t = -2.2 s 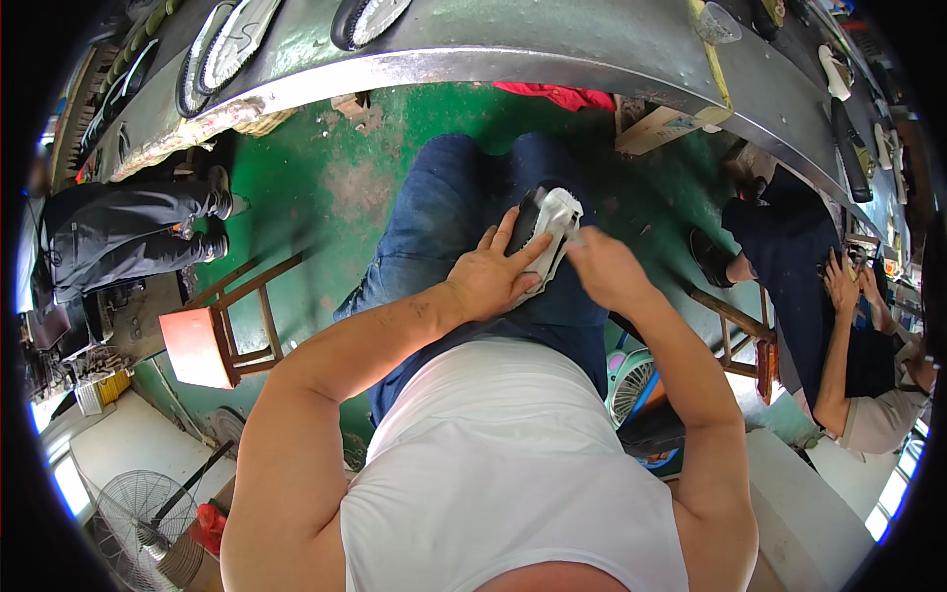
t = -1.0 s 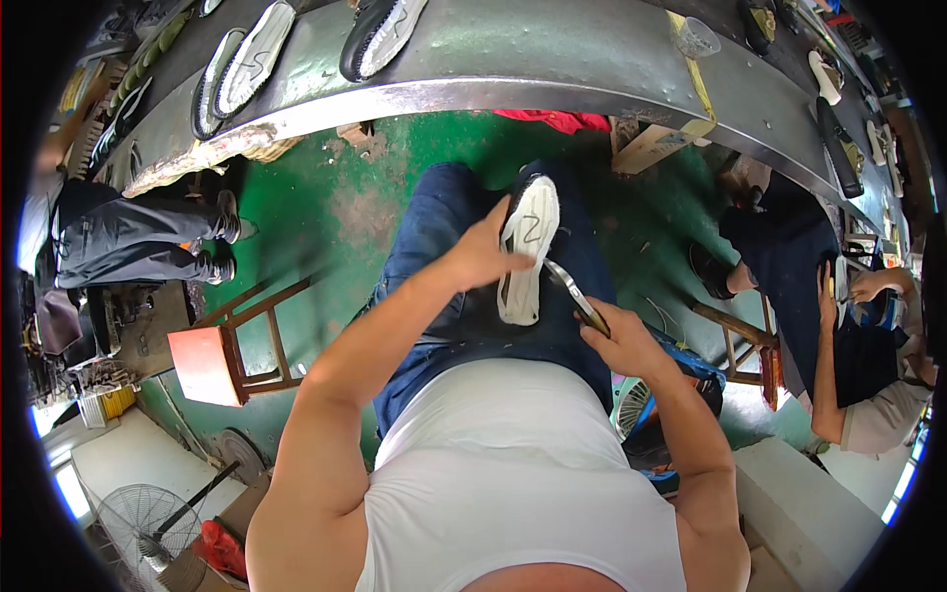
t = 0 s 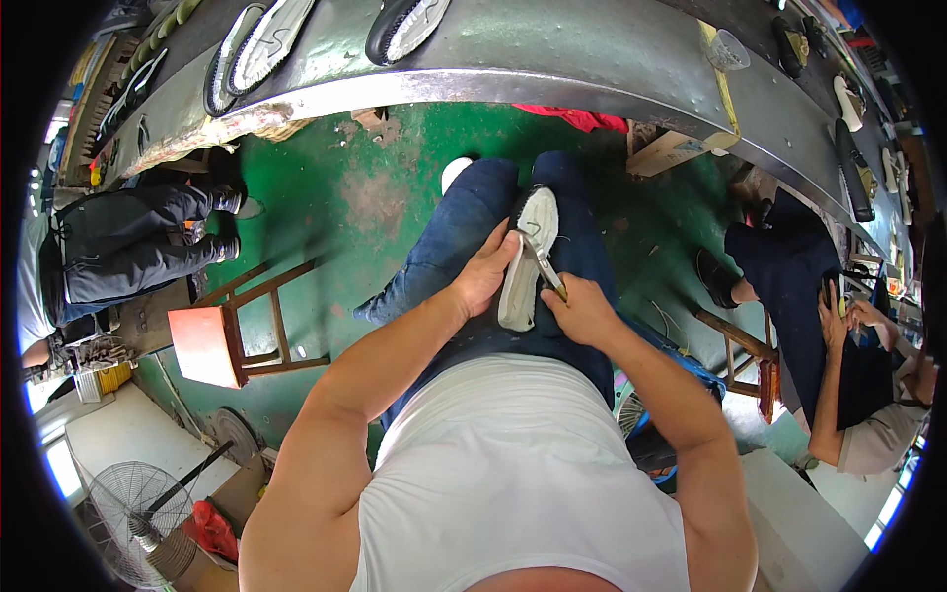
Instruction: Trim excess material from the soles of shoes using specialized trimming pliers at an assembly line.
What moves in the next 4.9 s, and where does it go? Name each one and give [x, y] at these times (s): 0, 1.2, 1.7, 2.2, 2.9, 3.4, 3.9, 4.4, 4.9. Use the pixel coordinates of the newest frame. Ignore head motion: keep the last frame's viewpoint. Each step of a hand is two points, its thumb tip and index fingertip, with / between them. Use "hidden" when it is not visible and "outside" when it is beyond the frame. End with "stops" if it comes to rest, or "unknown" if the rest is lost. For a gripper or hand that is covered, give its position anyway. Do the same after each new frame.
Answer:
metal trimming pliers: [543, 266] [560, 213] [557, 291] [541, 284] [560, 332] [574, 282] [592, 292] [593, 284] [591, 282]
black shoe with white sole: [527, 258] [531, 264] [529, 264] [524, 261] [543, 262] [543, 260] [559, 136] outside outside
black shoe with white sole: [407, 27] [407, 27] [407, 27] [407, 27] [407, 27] [407, 27] [407, 27] [407, 27] outside
left hand: [513, 227]/[526, 216] [544, 236]/[532, 228] [543, 238]/[537, 234] [537, 237]/[532, 234] [541, 276]/[515, 231] [536, 306]/[505, 245] [507, 159]/[510, 121] outside outside
right hand: [546, 292]/[558, 292] [566, 235]/[579, 258] [581, 317]/[587, 311] [561, 304]/[569, 292] [579, 352]/[595, 345] [575, 324]/[584, 331] [593, 301]/[582, 317] stops

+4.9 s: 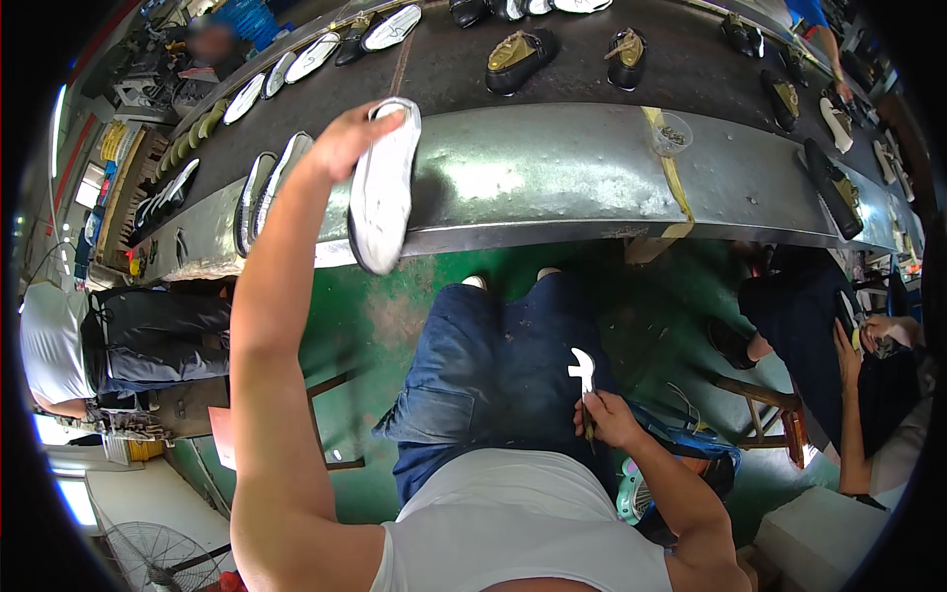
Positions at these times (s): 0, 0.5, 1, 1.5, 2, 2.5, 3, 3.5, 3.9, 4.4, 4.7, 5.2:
metal trimming pliers: [584, 385] [559, 386] [536, 379] [530, 358] [552, 355] [537, 334] [539, 342] [534, 331] [575, 297] [537, 342] [622, 355] [539, 348]
black shoe with white sole: [383, 185] [506, 376] [516, 380] [512, 379] [516, 374] [518, 376] [518, 377] [516, 376] [525, 373] stops
left hand: [406, 119]/[402, 113] [503, 349]/[497, 307] [504, 343]/[506, 313] [500, 338]/[501, 312] [508, 318]/[511, 308] [515, 322]/[515, 311] [511, 321]/[508, 311] [507, 332]/[503, 314] [522, 320]/[523, 309] [530, 322]/[537, 314] [531, 318]/[533, 314] [521, 328]/[520, 309]
right hand: [585, 396]/[577, 411] [561, 420]/[561, 412] [533, 406]/[525, 406] [531, 382]/[543, 377] [534, 392]/[552, 379] [517, 384]/[546, 347] [529, 390]/[548, 360] [515, 375]/[541, 349] [556, 320]/[548, 321] [526, 357]/[527, 361] [590, 382]/[594, 391] [548, 385]/[560, 355]

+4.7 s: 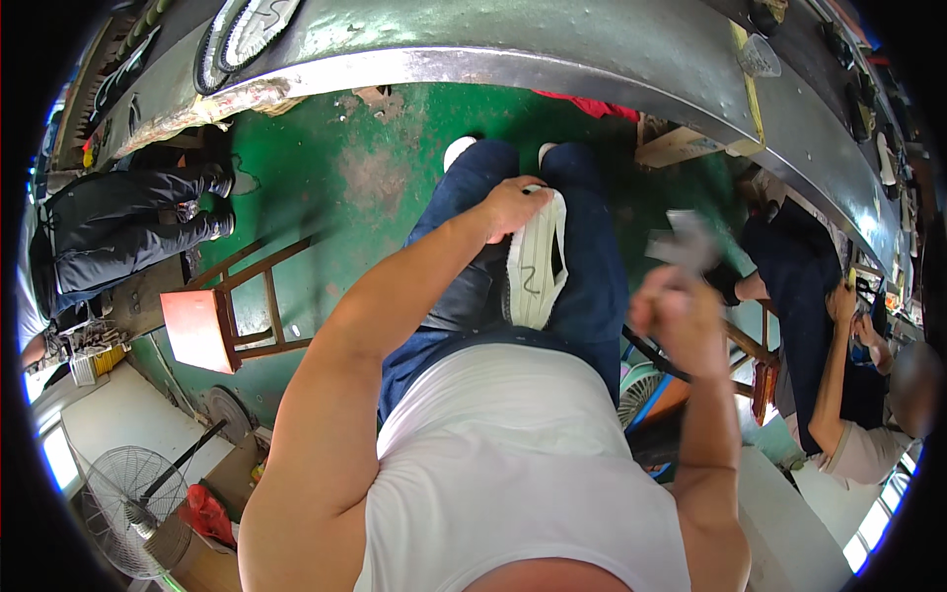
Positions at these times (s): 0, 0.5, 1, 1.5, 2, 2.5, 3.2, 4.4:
metal trimming pliers: [681, 259] [569, 228] [724, 172] [662, 233] [581, 273] [566, 276] [567, 255] [577, 271]
black shoe with white sole: [534, 258] [542, 262] [533, 264] [562, 274] [540, 256] [550, 260] [548, 253] [554, 260]
left hand: [556, 191]/[553, 188] [551, 199]/[549, 178] [541, 205]/[539, 185] [562, 323]/[581, 233] [523, 225]/[526, 227] [528, 294]/[530, 236] [516, 230]/[520, 225] [537, 302]/[523, 229]
right hand: [643, 280]/[638, 291] [572, 272]/[590, 240] [676, 175]/[673, 178] [633, 260]/[632, 258] [584, 314]/[587, 296] [602, 305]/[597, 266] [588, 287]/[597, 272] [584, 291]/[591, 298]

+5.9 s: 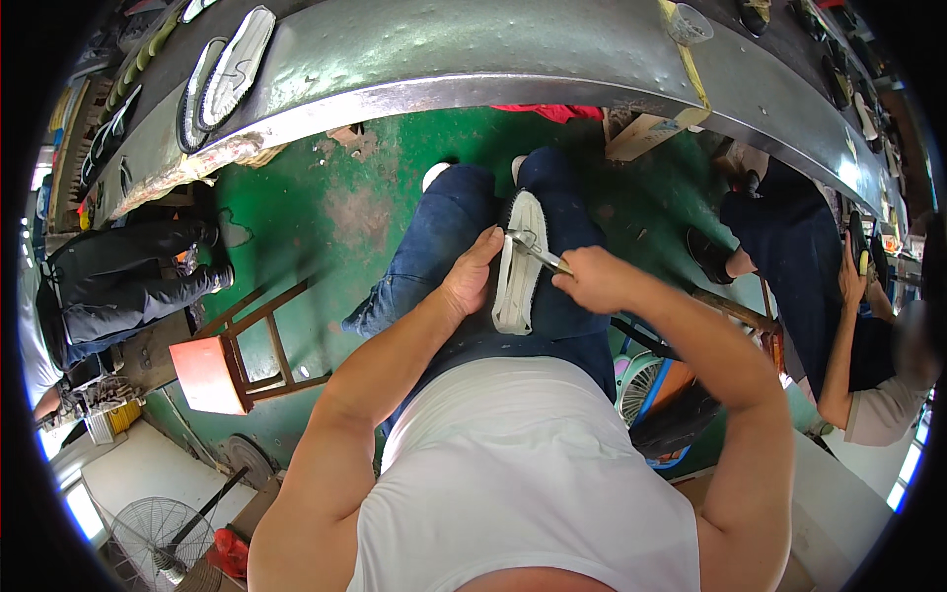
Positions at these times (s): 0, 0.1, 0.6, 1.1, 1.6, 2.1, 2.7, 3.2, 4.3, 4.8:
metal trimming pliers: [542, 255] [542, 263] [557, 276] [550, 212] [574, 247] [546, 285] [554, 324] [584, 284] [752, 82] [754, 92]
black shoe with white sole: [519, 262] [521, 259] [523, 266] [525, 264] [519, 262] [518, 262] [530, 259] [535, 265] outside outside
left hand: [499, 227]/[518, 227] [506, 226]/[515, 221] [529, 233]/[517, 223] [542, 241]/[522, 229] [539, 241]/[518, 229] [536, 236]/[518, 228] [534, 267]/[508, 223] [532, 309]/[495, 242] outside outside
right hand: [555, 281]/[572, 280] [550, 286]/[563, 288] [554, 289]/[553, 304] [561, 233]/[578, 246] [575, 269]/[587, 285] [559, 304]/[569, 295] [574, 337]/[591, 327] [597, 307]/[605, 325] [757, 95]/[773, 98] [756, 106]/[774, 107]

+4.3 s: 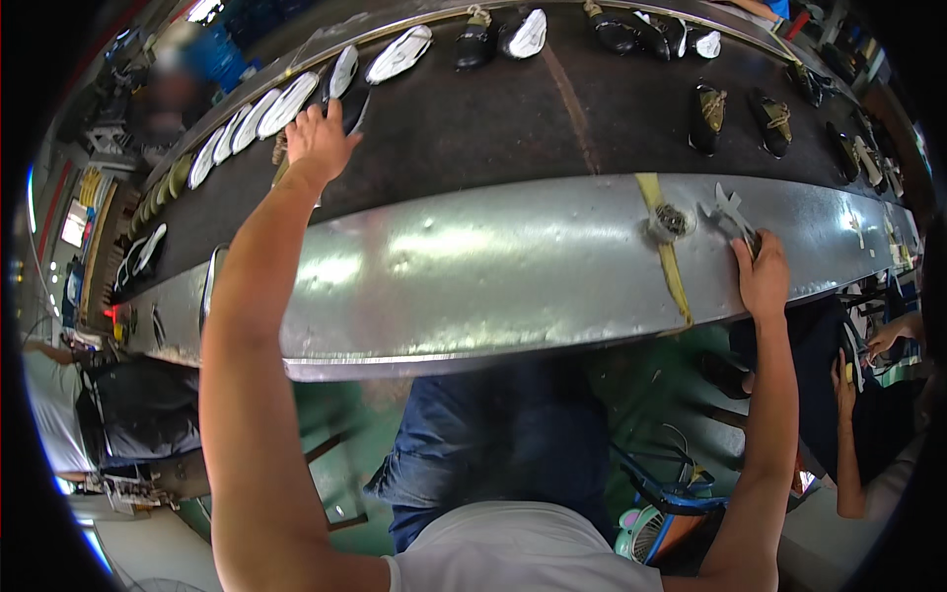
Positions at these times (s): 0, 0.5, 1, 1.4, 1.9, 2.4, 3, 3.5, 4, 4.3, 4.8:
metal trimming pliers: [737, 225] [740, 237] [740, 241] [730, 231] [724, 281] [580, 462] [530, 480] [530, 456] [531, 448] [542, 452] [540, 458]
black shoe with white sole: [303, 136] [341, 154] [341, 154] [341, 154] [341, 154] [341, 154] hidden hidden hidden hidden hidden
black shoe with white sole: [522, 33] [522, 33] [544, 35] [505, 94] [372, 293] [429, 414] [490, 491] [493, 482] [493, 481] [500, 479] [504, 480]
black shoe with white sole: [473, 40] [473, 40] [489, 37] [462, 82] [308, 268] [317, 317] stops
left hand: [365, 133]/[336, 113] [477, 80]/[469, 55] [534, 45]/[510, 47] [480, 114]/[448, 111] [380, 312]/[347, 256] [454, 330]/[445, 288] [483, 447]/[485, 411] [494, 433]/[498, 401] [489, 437]/[500, 408] [510, 428]/[508, 404] [510, 435]/[518, 410]
right hand: [743, 242]/[761, 234] [742, 256]/[762, 247] [740, 261]/[761, 250] [735, 251]/[754, 243] [715, 309]/[723, 294] [569, 489]/[566, 476] [527, 506]/[524, 497] [530, 484]/[530, 482] [533, 476]/[540, 469] [541, 480]/[547, 475] [552, 491]/[563, 482]

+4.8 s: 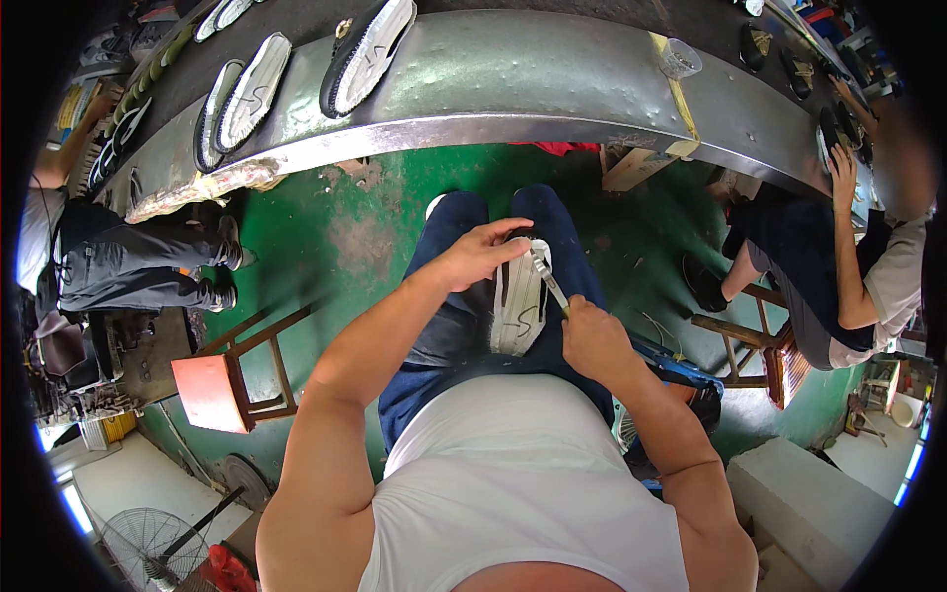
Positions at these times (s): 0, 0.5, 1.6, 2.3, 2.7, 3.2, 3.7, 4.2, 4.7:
metal trimming pliers: [552, 284] [556, 255] [576, 270] [556, 329] [535, 315] [544, 293] [580, 276] [546, 305] [595, 306]
black shoe with white sole: [519, 296] [520, 291] [528, 295] [531, 294] [529, 294] [527, 288] [536, 283] [527, 289] [526, 268]
left hand: [525, 249]/[529, 232] [529, 260]/[536, 231] [521, 290]/[506, 268] [514, 342]/[493, 285] [486, 287]/[499, 284] [499, 292]/[496, 270] [524, 313]/[533, 275] [516, 332]/[495, 279] [550, 239]/[532, 209]
right hand: [564, 323]/[575, 314] [563, 268]/[573, 286] [553, 311]/[573, 287] [581, 347]/[572, 313] [567, 338]/[570, 327] [575, 311]/[576, 297] [583, 306]/[593, 303] [556, 316]/[568, 311] [583, 336]/[584, 325]

